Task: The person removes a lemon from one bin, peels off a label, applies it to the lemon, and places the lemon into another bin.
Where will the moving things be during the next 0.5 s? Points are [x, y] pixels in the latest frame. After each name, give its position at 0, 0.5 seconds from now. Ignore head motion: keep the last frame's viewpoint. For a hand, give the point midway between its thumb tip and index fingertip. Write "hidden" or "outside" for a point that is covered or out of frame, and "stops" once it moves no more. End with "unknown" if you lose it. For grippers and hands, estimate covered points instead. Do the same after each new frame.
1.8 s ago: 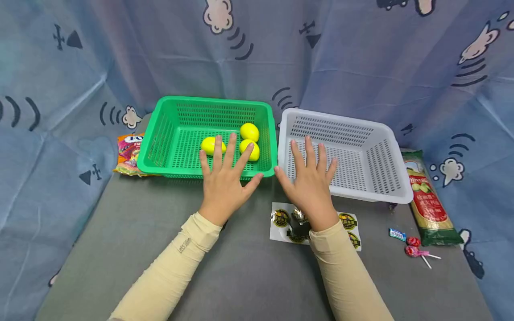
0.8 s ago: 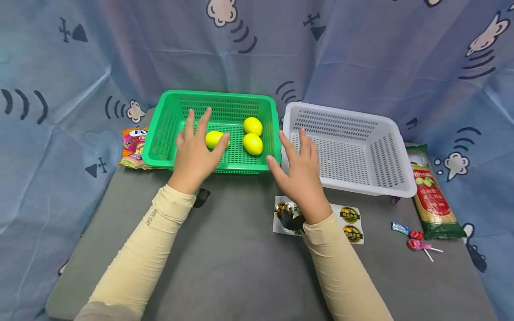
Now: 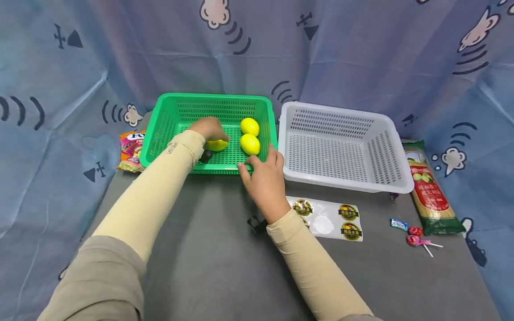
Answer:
yellow lemon: [216, 143] [223, 132]

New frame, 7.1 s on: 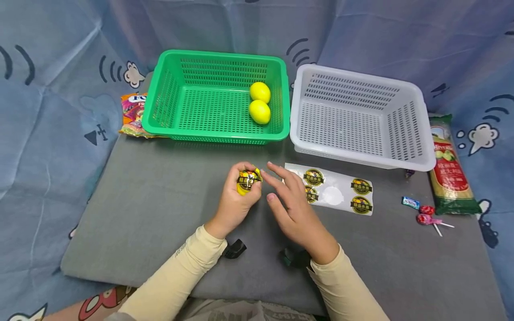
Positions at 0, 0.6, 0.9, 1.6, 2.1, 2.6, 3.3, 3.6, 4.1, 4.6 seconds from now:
yellow lemon: [248, 181] [249, 169] [264, 154] [332, 117] [343, 124] stops
yellow lemon: [259, 111] [259, 111] [259, 111] [259, 111] [259, 111] [259, 111] [261, 109] [252, 107] [246, 179] [245, 182]
round black and gold label: [248, 180] [248, 171] [266, 154] [336, 116] hidden hidden [348, 116] stops
left hand: [267, 176] [267, 169] [285, 148] [356, 113] [259, 134] [264, 88] [279, 99] [268, 107] [272, 172] [309, 185]
right hand: [273, 184] [325, 158] [367, 150] [367, 152] [343, 136] [264, 138] [266, 137] [266, 137] [283, 133] [338, 189]

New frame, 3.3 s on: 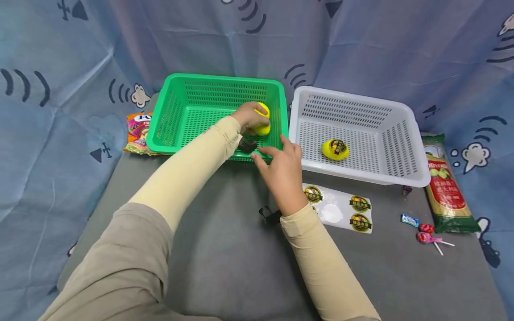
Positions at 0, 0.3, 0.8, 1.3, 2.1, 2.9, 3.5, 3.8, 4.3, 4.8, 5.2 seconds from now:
yellow lemon: [260, 127] [252, 125] [246, 193] [245, 197] [245, 197] [255, 191] [263, 193] [266, 196] stops
white sticker backing sheet: [328, 208] [328, 208] [328, 208] [327, 205] [324, 195] [338, 205] stops
round black and gold label: [306, 209] [306, 209] [306, 209] [306, 209] [313, 204] [280, 196] [267, 194] [270, 199] [273, 194] stops
left hand: [277, 117] [267, 125] [271, 187] [307, 200] [318, 199] [271, 193] [272, 186] [278, 186] [275, 184] stops
right hand: [265, 153] [266, 153] [282, 149] [336, 203] [332, 207] [299, 199] [306, 191] [283, 189] [283, 189] [278, 192] [273, 195]

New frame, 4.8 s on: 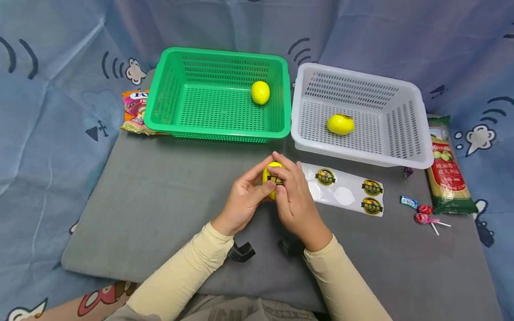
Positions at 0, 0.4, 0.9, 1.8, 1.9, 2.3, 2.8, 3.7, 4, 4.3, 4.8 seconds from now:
yellow lemon: [272, 179] [271, 180] [268, 177] [298, 127] [314, 119] [337, 124] [336, 139] stops
yellow lemon: [260, 93] [260, 93] [260, 93] [260, 93] [260, 93] [260, 93] [260, 93] [266, 95] [264, 73] [248, 158] [260, 178]
round black and gold label: [275, 179] [273, 178] [270, 174] [302, 123] [317, 114] hidden hidden hidden hidden hidden hidden
left hand: [279, 170] [275, 171] [281, 170] [314, 123] [331, 114] [351, 115] [261, 149] [281, 92] [282, 77] [266, 159] [296, 183]
right hand: [281, 177] [275, 179] [279, 174] [363, 152] [363, 151] [363, 153] [319, 133] [273, 134] [274, 135] [273, 133] [318, 143]

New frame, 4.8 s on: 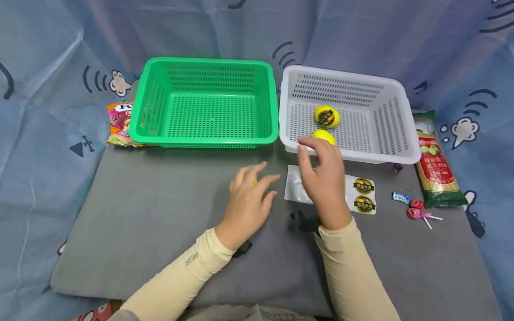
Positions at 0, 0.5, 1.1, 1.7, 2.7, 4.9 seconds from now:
yellow lemon: [252, 184] [252, 184] [252, 184] [250, 185] [267, 187] [252, 179]
white sticker backing sheet: [330, 190] [331, 189] [310, 200] [319, 199] stops
round black and gold label: [317, 179] [317, 179] [300, 196] [297, 188] [273, 190] [251, 175]
left hand: [287, 187] [320, 183] [303, 197] [267, 183] [275, 179] [264, 169]
right hand: [307, 145] [340, 196] [317, 199] [315, 192] [290, 180] [350, 148]

